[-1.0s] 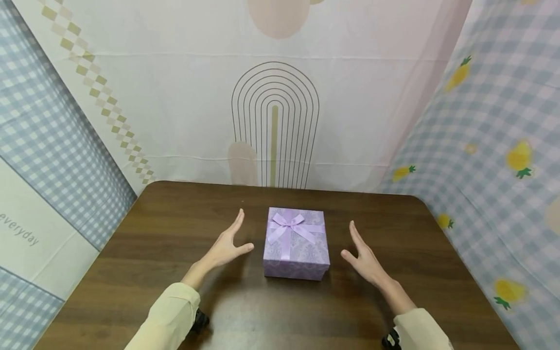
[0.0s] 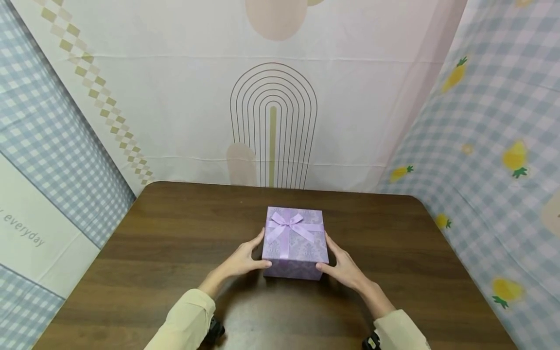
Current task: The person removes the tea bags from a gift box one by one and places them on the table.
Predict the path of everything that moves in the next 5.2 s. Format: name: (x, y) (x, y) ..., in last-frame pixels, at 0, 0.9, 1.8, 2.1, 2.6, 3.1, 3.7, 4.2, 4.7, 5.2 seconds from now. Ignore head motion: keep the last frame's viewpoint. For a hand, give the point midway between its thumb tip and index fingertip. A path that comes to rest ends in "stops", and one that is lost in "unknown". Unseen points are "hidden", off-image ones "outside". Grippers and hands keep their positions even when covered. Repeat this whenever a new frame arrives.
purple gift box lid with bow: (295, 235) (296, 233) (282, 217) (237, 215) (200, 239) (215, 245) stops
left hand: (270, 245) (271, 243) (255, 226) (211, 227) (176, 253) (190, 256) (217, 234) (267, 234) (275, 239) (275, 239)
right hand: (322, 246) (323, 244) (311, 229) (268, 226) (229, 248) (238, 255) (255, 234) (292, 227) (290, 239) (291, 232)

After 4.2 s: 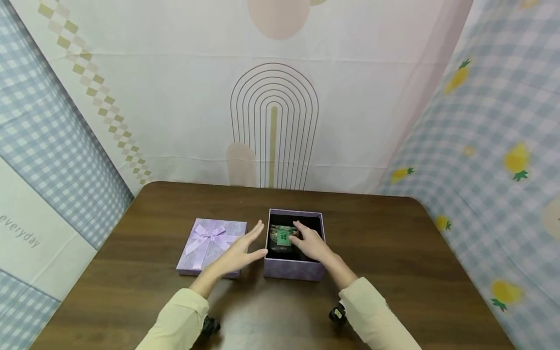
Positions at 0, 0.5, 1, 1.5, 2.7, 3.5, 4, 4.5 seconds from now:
green tea bag packet: (283, 239) (283, 239) (282, 238) (280, 233) (337, 208) (341, 230) stops
right hand: (293, 228) (290, 240) (291, 234) (282, 236) (343, 212) (349, 231) (351, 234) (343, 219)

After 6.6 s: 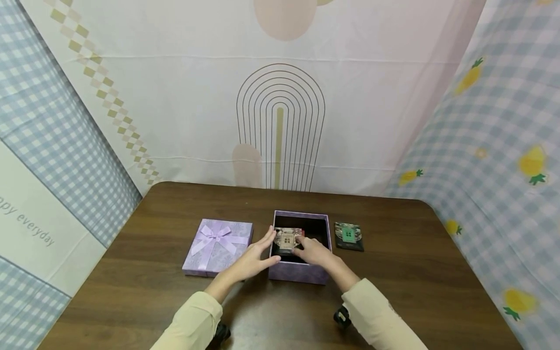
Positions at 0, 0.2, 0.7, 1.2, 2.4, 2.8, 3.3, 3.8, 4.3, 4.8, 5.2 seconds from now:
beige floral tea bag packet: (288, 241) (288, 241) (285, 235) (285, 231) (334, 212) (370, 216) (379, 231) (378, 239) stops
right hand: (295, 243) (294, 242) (292, 234) (287, 235) (344, 216) (379, 219) (389, 234) (390, 241) (391, 243) (389, 231) (365, 218)

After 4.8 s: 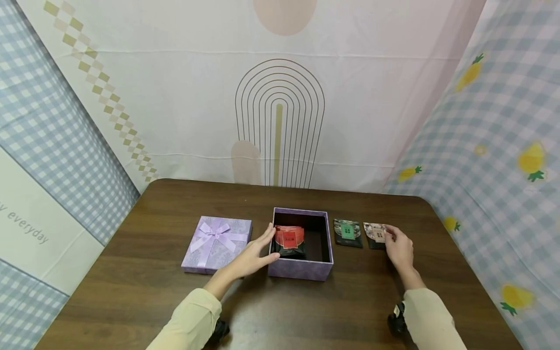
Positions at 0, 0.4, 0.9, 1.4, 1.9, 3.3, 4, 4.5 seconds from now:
red tea bag packet: (290, 240) (290, 240) (290, 240) (290, 240) (288, 239) (287, 237) (285, 231) (286, 227)
right hand: (388, 228) (364, 216) (326, 213) (299, 220) (295, 233) (294, 239) (288, 242) (293, 232)

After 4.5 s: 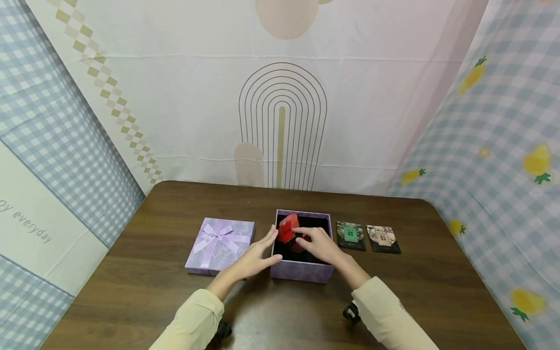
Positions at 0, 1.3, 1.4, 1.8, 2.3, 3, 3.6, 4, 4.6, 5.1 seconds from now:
red tea bag packet: (289, 228) (363, 212) (367, 215) (382, 221) (401, 231) (415, 242) stops
right hand: (296, 234) (373, 219) (377, 221) (393, 225) (414, 236) (426, 248) (431, 247) (431, 248) (420, 237) (392, 224)

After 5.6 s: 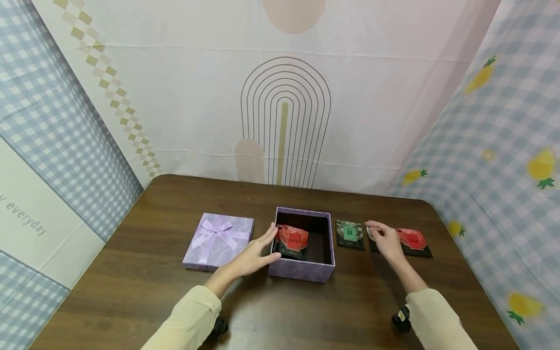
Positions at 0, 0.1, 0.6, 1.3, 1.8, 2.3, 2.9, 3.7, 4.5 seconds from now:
right hand: (370, 224) (365, 224) (349, 225) (315, 228) (300, 242) (297, 245) (294, 246) (293, 237) (286, 240)

